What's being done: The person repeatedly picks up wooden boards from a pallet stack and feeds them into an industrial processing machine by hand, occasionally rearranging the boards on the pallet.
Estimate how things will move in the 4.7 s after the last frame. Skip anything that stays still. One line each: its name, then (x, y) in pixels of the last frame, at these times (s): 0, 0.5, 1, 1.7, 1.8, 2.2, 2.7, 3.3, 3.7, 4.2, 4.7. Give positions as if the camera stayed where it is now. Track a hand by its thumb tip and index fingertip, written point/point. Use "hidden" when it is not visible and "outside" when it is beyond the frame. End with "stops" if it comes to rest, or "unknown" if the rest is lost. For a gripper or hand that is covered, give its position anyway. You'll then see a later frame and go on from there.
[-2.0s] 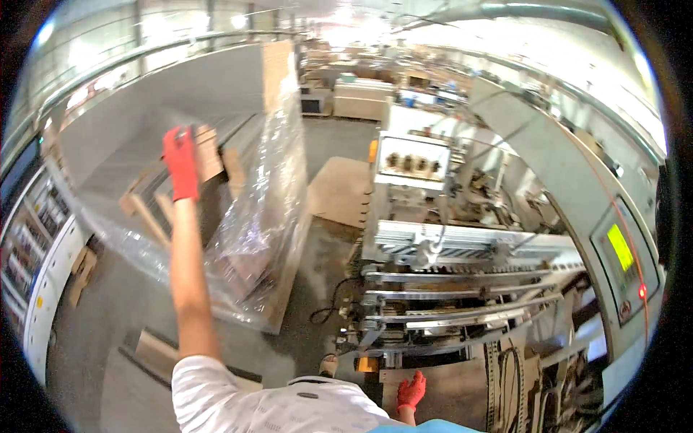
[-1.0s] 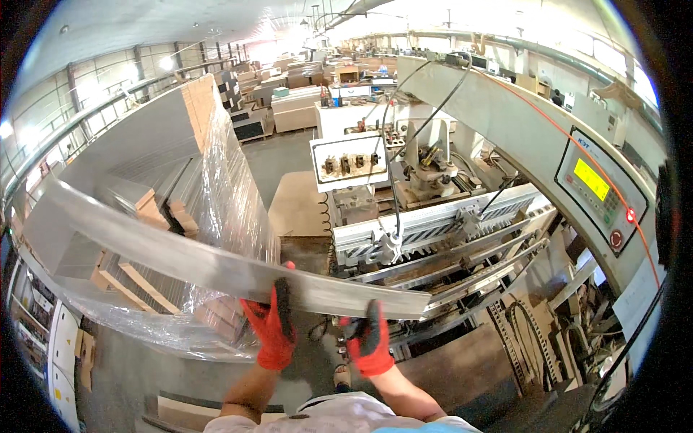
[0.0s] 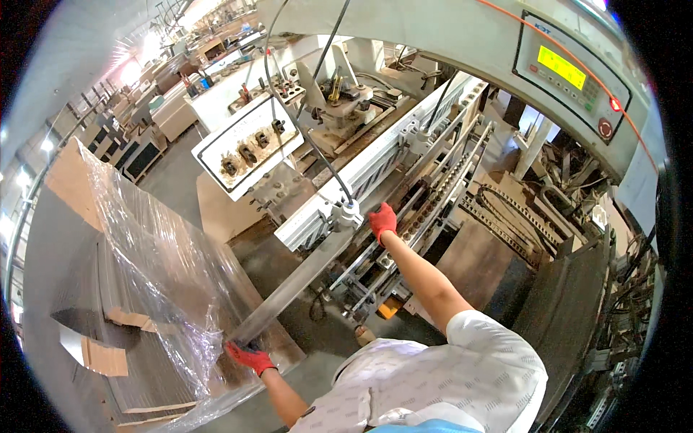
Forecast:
long narrow gray wooden board: (332, 247) (331, 246) (338, 249) (338, 246) (337, 246) (338, 246) (344, 241) (346, 232) (409, 254) (507, 280) (540, 333)
left hand: (235, 342)/(225, 340) (238, 337)/(229, 332) (242, 337)/(230, 338) (270, 324)/(251, 315) (270, 325)/(251, 315) (268, 326)/(250, 316) (277, 316)/(260, 304) (280, 320)/(269, 307) (325, 358)/(311, 343) (429, 355)/(430, 334) (383, 355)/(382, 337)
right hand: (372, 211)/(379, 206) (380, 210)/(386, 205) (384, 210)/(391, 199) (391, 238)/(389, 233) (391, 238)/(389, 233) (390, 240)/(389, 234) (388, 238)/(388, 234) (343, 285)/(340, 280) (387, 281)/(374, 279) (480, 306)/(498, 303) (520, 352)/(535, 349)

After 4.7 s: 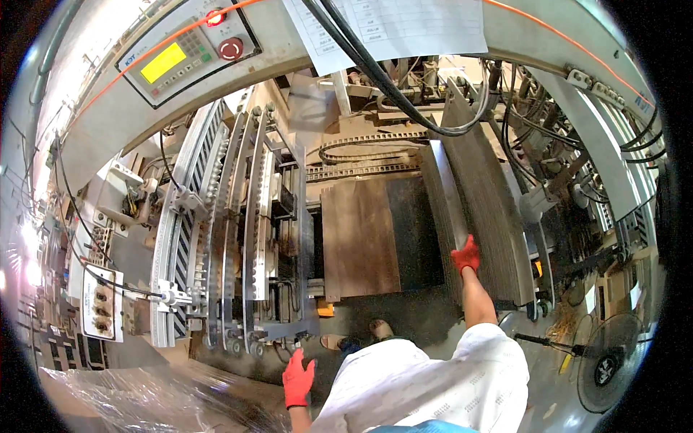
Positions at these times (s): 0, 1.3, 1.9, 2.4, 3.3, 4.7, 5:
long narrow gray wooden board: hidden hidden outside (222, 343) (218, 308) (224, 303) (224, 305)
right hand: (454, 252)/(469, 236) (303, 305)/(294, 299) (230, 396)/(217, 392) (253, 237)/(249, 244) (223, 270)/(221, 254) (234, 288)/(228, 282) (235, 288)/(228, 282)

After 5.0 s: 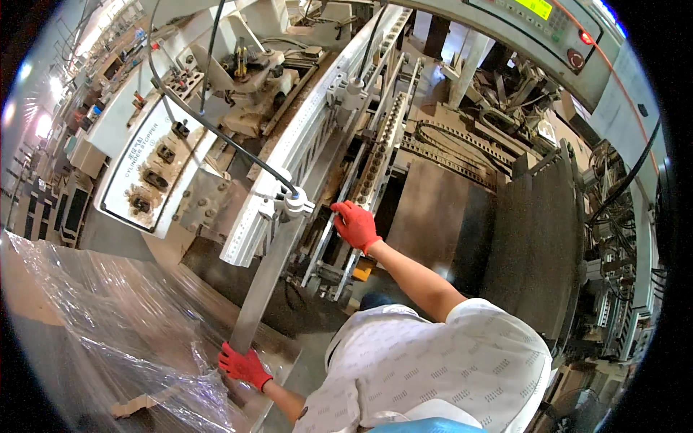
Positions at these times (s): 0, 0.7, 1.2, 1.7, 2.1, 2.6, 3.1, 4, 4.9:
long narrow gray wooden board: (290, 228) (282, 215) (290, 207) (485, 223) (517, 252) hidden hidden hidden hidden
long narrow gray wooden board: hidden hidden hidden hidden hidden hidden hidden (97, 418) (255, 409)
left hand: (244, 352)/(225, 346) (244, 318)/(226, 307) (263, 336)/(243, 322) (454, 309)/(451, 275) (413, 334)/(410, 310) (384, 342)/(369, 322) outside (89, 395)/(89, 407) outside
right hand: (339, 219)/(335, 209) (331, 256)/(326, 245) (348, 301)/(341, 290) (469, 237)/(481, 234) (510, 261)/(525, 255) (489, 276)/(493, 275) (419, 265)/(418, 257) (384, 274)/(377, 264) (358, 374)/(329, 361)

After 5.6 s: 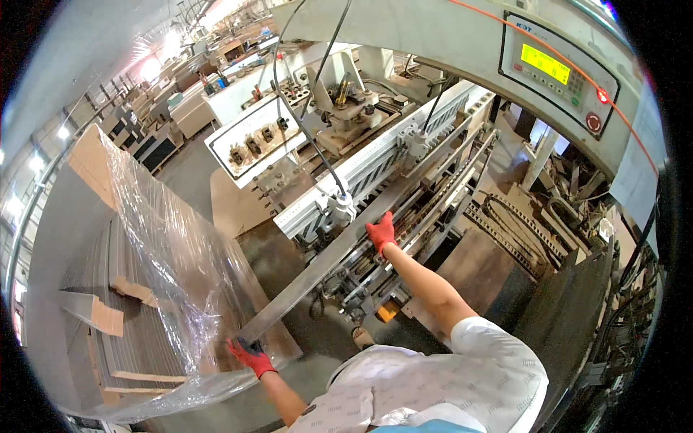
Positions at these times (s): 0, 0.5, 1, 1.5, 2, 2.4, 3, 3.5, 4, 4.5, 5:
long narrow gray wooden board: (342, 246) (337, 238) (327, 245) (328, 243) (338, 242) (335, 243) (340, 239) (345, 229) (427, 257) (514, 312) (536, 359)
left hand: (235, 343)/(228, 338) (236, 320)/(229, 315) (237, 324)/(226, 320) (260, 308)/(241, 300) (263, 313)/(252, 301) (264, 312)/(252, 300) (262, 311)/(252, 299) (264, 316)/(253, 305) (355, 354)/(341, 334) (416, 358)/(425, 333) (392, 361)/(399, 338)
right hand: (370, 223)/(382, 214) (374, 219)/(380, 211) (373, 220)/(379, 213) (388, 228)/(389, 215) (389, 238)/(389, 233) (388, 238)/(389, 233) (389, 238)/(390, 234) (369, 273)/(368, 275) (364, 320)/(372, 311) (484, 338)/(498, 339) (513, 378)/(529, 379)

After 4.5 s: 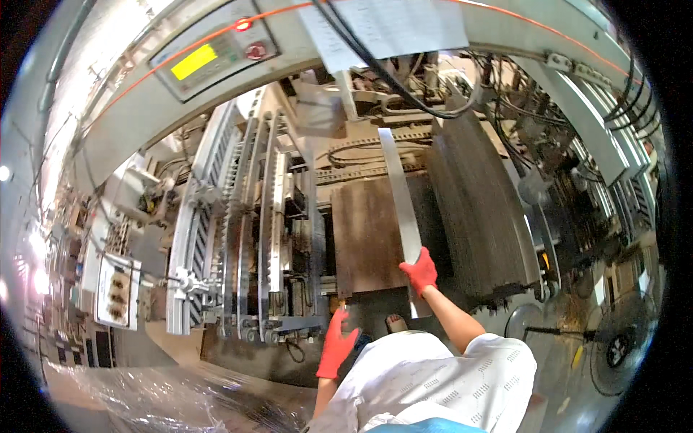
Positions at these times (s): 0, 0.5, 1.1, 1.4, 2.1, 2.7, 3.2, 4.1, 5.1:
long narrow gray wooden board: (407, 223) (479, 227) hidden hidden hidden hidden hidden hidden hidden
long narrow gray wooden board: hidden hidden hidden hidden hidden outside (211, 414) (243, 305) (233, 304)
left hand: (358, 332)/(343, 310) (350, 348)/(336, 328) (178, 413)/(164, 432) unknown
right hand: (403, 264)/(419, 253) (476, 258)/(492, 244) (370, 291)/(366, 274) (345, 297)/(334, 285) (329, 323)/(317, 312) (286, 364)/(268, 357) (261, 271)/(258, 281) (244, 274)/(248, 257) (250, 260)/(244, 252)

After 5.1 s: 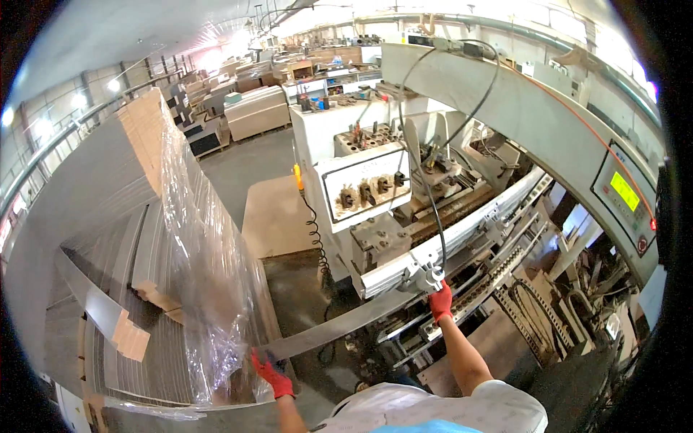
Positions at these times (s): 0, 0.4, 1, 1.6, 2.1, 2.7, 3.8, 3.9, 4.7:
long narrow gray wooden board: (388, 302) (382, 305) (390, 305) (388, 304) (390, 303) (394, 297) (520, 375) (524, 380) hidden
left hand: (265, 357)/(254, 349) (272, 355)/(254, 349) (302, 354)/(289, 338) (300, 356)/(287, 338) (300, 354)/(288, 337) (297, 351)/(286, 335) (447, 416)/(455, 397) (451, 418)/(460, 399) (411, 410)/(414, 392)
right hand: (433, 291)/(436, 280) (433, 289)/(435, 279) (447, 307)/(448, 302) (448, 304)/(448, 302) (447, 304)/(448, 301) (442, 304)/(443, 300) (497, 380)/(506, 384) (502, 386)/(512, 389) (488, 428)/(502, 426)

